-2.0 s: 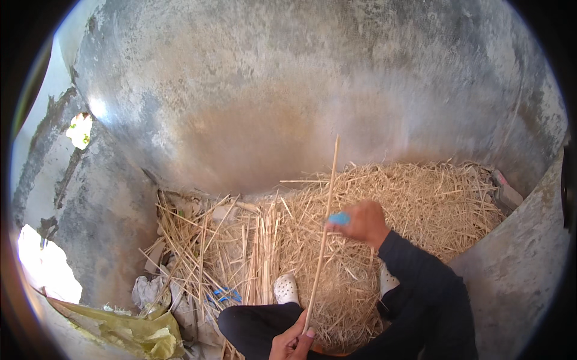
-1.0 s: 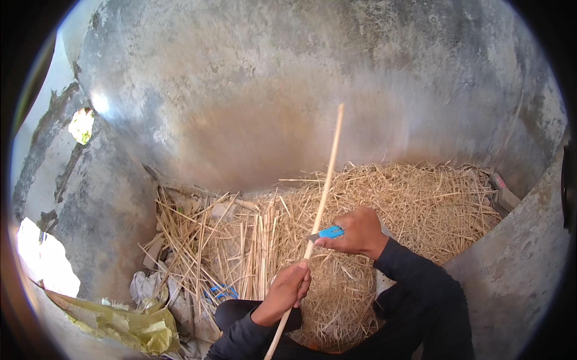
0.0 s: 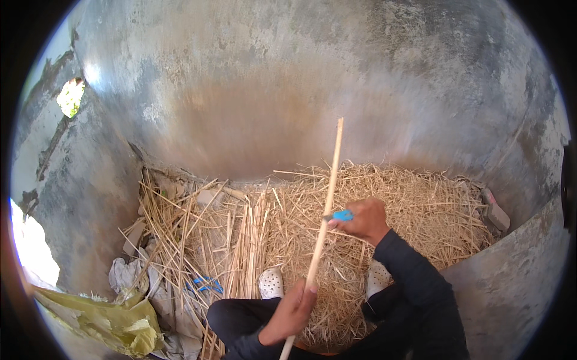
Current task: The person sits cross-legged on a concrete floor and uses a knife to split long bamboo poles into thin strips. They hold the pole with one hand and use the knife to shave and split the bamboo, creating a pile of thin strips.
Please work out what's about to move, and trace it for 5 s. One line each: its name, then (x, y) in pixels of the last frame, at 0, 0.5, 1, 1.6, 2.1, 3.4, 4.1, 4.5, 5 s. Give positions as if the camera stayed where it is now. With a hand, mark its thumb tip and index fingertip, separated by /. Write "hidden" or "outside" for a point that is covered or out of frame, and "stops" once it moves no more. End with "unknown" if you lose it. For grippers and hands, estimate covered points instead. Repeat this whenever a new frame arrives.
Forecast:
long bamboo strip: (320, 244) (335, 246) (374, 261) (342, 243) (340, 247) (325, 246) (328, 244) (340, 250) (343, 259)
blue utility knife: (343, 215) (353, 217) (413, 164) (363, 214) (356, 208) (372, 204) (333, 263) (360, 213) (370, 192)
left hand: (317, 286)/(315, 297) (324, 312)/(325, 320) (336, 350)/(335, 352) (324, 315)/(327, 321) (327, 319)/(328, 328) (312, 314)/(318, 324) (310, 302)/(318, 314) (315, 312)/(322, 325) (318, 333)/(323, 344)
right hand: (327, 231)/(354, 223) (339, 226)/(366, 219) (404, 158)/(412, 176) (345, 230)/(366, 227) (342, 219)/(366, 218) (361, 207)/(370, 213) (323, 277)/(347, 256) (342, 226)/(364, 224) (363, 197)/(381, 197)

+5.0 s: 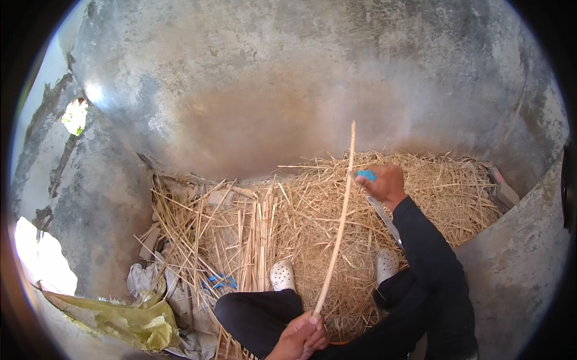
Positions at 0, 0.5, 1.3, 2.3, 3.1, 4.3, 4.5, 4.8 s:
long bamboo strip: (338, 241) (378, 250) (322, 230) (344, 233) (315, 238) (326, 228) (328, 223) (329, 223)
blue utility knife: (365, 175) (415, 154) (333, 237) (366, 180) (387, 173) (339, 231) (348, 201) (347, 203)
left hand: (316, 316)/(322, 327) (325, 338)/(328, 342) (308, 292)/(317, 302) (325, 314)/(327, 322) (309, 313)/(314, 321) (317, 302)/(321, 313) (318, 304)/(321, 314) (320, 308)/(322, 317)
right hand: (357, 181)/(378, 181) (399, 147)/(411, 166) (321, 248)/(347, 233) (352, 189)/(369, 193) (376, 172)/(387, 183) (328, 245)/(355, 229) (334, 217)/(361, 207) (338, 216)/(365, 205)

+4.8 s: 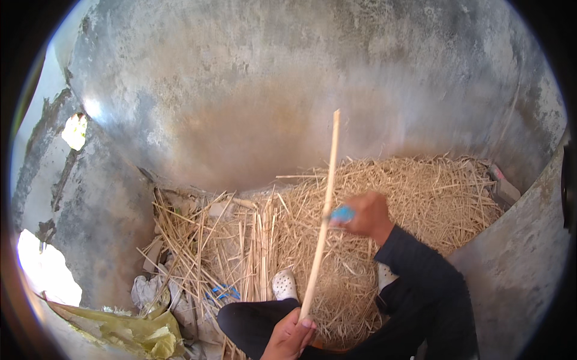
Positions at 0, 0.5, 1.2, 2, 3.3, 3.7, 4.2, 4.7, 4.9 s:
long bamboo strip: (323, 235) (342, 244) (299, 241) (387, 265) (318, 242) (332, 243) (305, 241) (321, 239) (314, 237)
blue utility knife: (342, 214) (372, 168) (334, 233) hidden (335, 224) (359, 183) (360, 196) (340, 215) (327, 240)
left hand: (315, 317)/(318, 326) (323, 334)/(327, 337) (295, 315)/(301, 321) (320, 359)/(322, 358) (309, 317)/(316, 321) (319, 330)/(324, 334) (303, 316)/(310, 309) (313, 318)/(316, 306) (309, 318)/(312, 306)
right hand: (332, 227)/(360, 215) (360, 171)/(380, 174) (324, 242)/(347, 233) (403, 150)/(412, 166) (322, 238)/(351, 225) (347, 188)/(372, 186) (349, 201)/(369, 207) (328, 225)/(354, 221) (316, 253)/(342, 237)

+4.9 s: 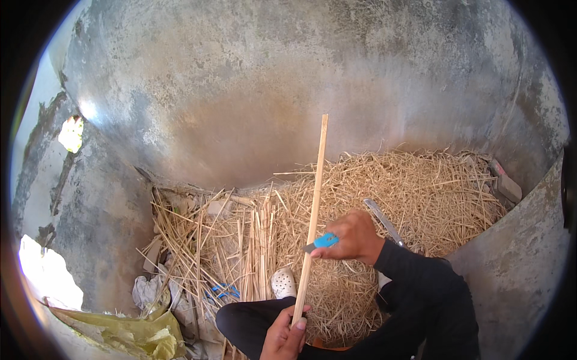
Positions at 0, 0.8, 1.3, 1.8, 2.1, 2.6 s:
long bamboo strip: (311, 238) (323, 244) (337, 249) (317, 253) (310, 243) (316, 244)
blue utility knife: (325, 240) (348, 199) (363, 180) (397, 165) (333, 229) (333, 238)
left hand: (307, 321)/(310, 308) (314, 333)/(314, 321) (315, 347)/(319, 336) (305, 334)/(311, 324) (301, 322)/(308, 312) (307, 326)/(311, 313)
right hand: (313, 254)/(341, 236) (335, 206)/(359, 204) (349, 187)/(369, 192) (380, 161)/(394, 177) (322, 241)/(351, 230) (322, 242)/(342, 231)

